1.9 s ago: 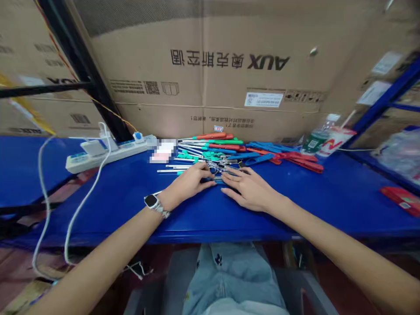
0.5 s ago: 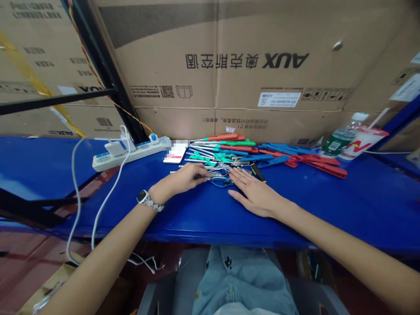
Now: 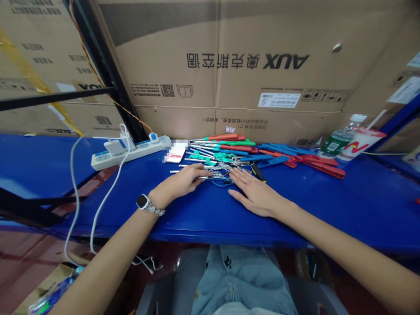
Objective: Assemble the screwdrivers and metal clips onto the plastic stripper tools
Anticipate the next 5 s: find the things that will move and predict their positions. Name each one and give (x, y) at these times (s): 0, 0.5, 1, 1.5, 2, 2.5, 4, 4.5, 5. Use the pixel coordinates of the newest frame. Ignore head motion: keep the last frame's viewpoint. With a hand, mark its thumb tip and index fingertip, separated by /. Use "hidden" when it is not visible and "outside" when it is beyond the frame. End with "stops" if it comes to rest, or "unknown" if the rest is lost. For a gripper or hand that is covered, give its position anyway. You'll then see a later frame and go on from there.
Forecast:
left hand: (205, 177)/(214, 177) (203, 178)/(213, 180) (204, 180)/(216, 177) (206, 176)/(215, 175) (209, 177)/(216, 174) (211, 179)/(210, 182) (220, 179)/(223, 181) (220, 179)/(221, 185) (214, 180)/(215, 184)
right hand: (228, 193)/(226, 174) (227, 194)/(225, 175) (227, 194)/(225, 174) (228, 194)/(226, 174) (228, 194)/(226, 175) (228, 194)/(226, 175) (227, 195)/(225, 177) (227, 178)/(225, 181) (228, 178)/(225, 181)

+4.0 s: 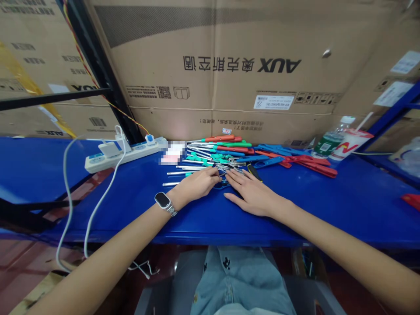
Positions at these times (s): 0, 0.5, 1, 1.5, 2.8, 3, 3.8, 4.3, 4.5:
green plastic trigger piece: hidden hidden hidden hidden hidden hidden (219, 155) (219, 163) (219, 164)
left hand: (217, 180)/(221, 182) (217, 180)/(218, 186) (212, 181)/(213, 185) (215, 184)/(213, 185) (215, 180)/(218, 174) (212, 160)/(214, 162) (217, 161)/(217, 156) (223, 157)/(219, 160) (220, 160)/(220, 161)
right hand: (225, 195)/(222, 178) (224, 179)/(222, 182) (225, 179)/(222, 182) (228, 178)/(226, 184) (226, 177)/(221, 173) (227, 162)/(222, 161) (222, 153)/(222, 156) (219, 167)/(215, 162) (219, 167)/(217, 163)

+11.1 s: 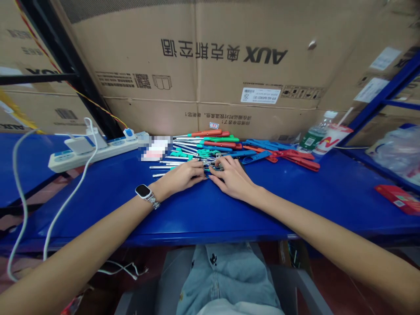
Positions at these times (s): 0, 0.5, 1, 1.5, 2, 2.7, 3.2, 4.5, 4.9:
left hand: (207, 176)/(202, 182) (214, 182)/(212, 173) (211, 183)/(212, 180) (212, 183)/(213, 176) (208, 186)/(211, 173) (228, 156)/(228, 155) (228, 150)/(230, 152) (213, 147)/(214, 148) (225, 168)/(229, 156)
right hand: (210, 176)/(208, 172) (219, 175)/(211, 166) (223, 186)/(213, 176) (220, 186)/(213, 179) (218, 191)/(212, 181) (236, 156)/(231, 155) (239, 151)/(231, 148) (242, 155)/(241, 158) (229, 158)/(223, 157)

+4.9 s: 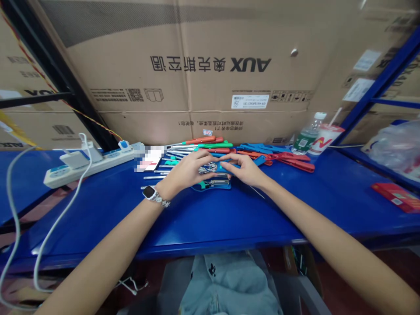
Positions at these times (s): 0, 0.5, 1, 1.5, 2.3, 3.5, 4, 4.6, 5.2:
blue tool body with metal shaft: (211, 185) (202, 184) (204, 186) (203, 186) (206, 187) (207, 165) (184, 162) (169, 171) (182, 174)
blue plastic handle cover: (220, 164) (212, 180) (212, 183) (210, 183) (214, 184) (210, 170) (186, 172) hidden hidden
left hand: (218, 175)/(221, 163) (197, 194)/(199, 175) (196, 194)/(197, 180) (181, 185)/(185, 184) (200, 192)/(196, 185) (210, 155)/(205, 171) (190, 137)/(187, 149) (181, 167)/(174, 175) (192, 173)/(189, 176)
right hand: (221, 164)/(216, 164) (211, 185)/(207, 178) (211, 189)/(208, 183) (211, 189)/(208, 183) (212, 189)/(212, 182) (201, 170)/(203, 169) (206, 163)/(203, 165) (201, 173)/(200, 177) (208, 154)/(210, 159)

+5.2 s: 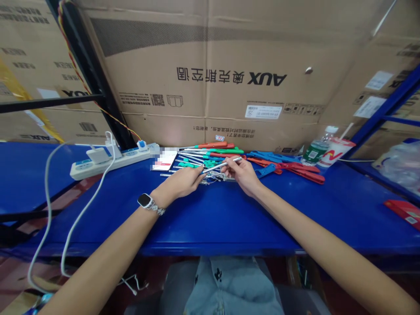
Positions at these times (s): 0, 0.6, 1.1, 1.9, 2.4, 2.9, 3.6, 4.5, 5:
blue tool body with metal shaft: (195, 176) (184, 168) (187, 169) (193, 170) (195, 172) stops
small green plastic collar: hidden hidden hidden (235, 152) (231, 160) (231, 161) (233, 158) (225, 173) (222, 169)
left hand: (205, 175)/(202, 178) (194, 167)/(189, 174) (195, 168)/(191, 174) (201, 170)/(195, 177) (203, 172)/(197, 179) (204, 172)/(198, 179) (203, 173)/(198, 179) (205, 176)/(201, 181) (210, 176)/(206, 173)
right hand: (225, 159)/(224, 164) (210, 163)/(209, 164) (211, 163)/(210, 165) (233, 153)/(231, 154) (230, 155)/(230, 159) (231, 156)/(227, 159) (235, 156)/(234, 157) (226, 170)/(228, 172) (219, 165)/(221, 168)

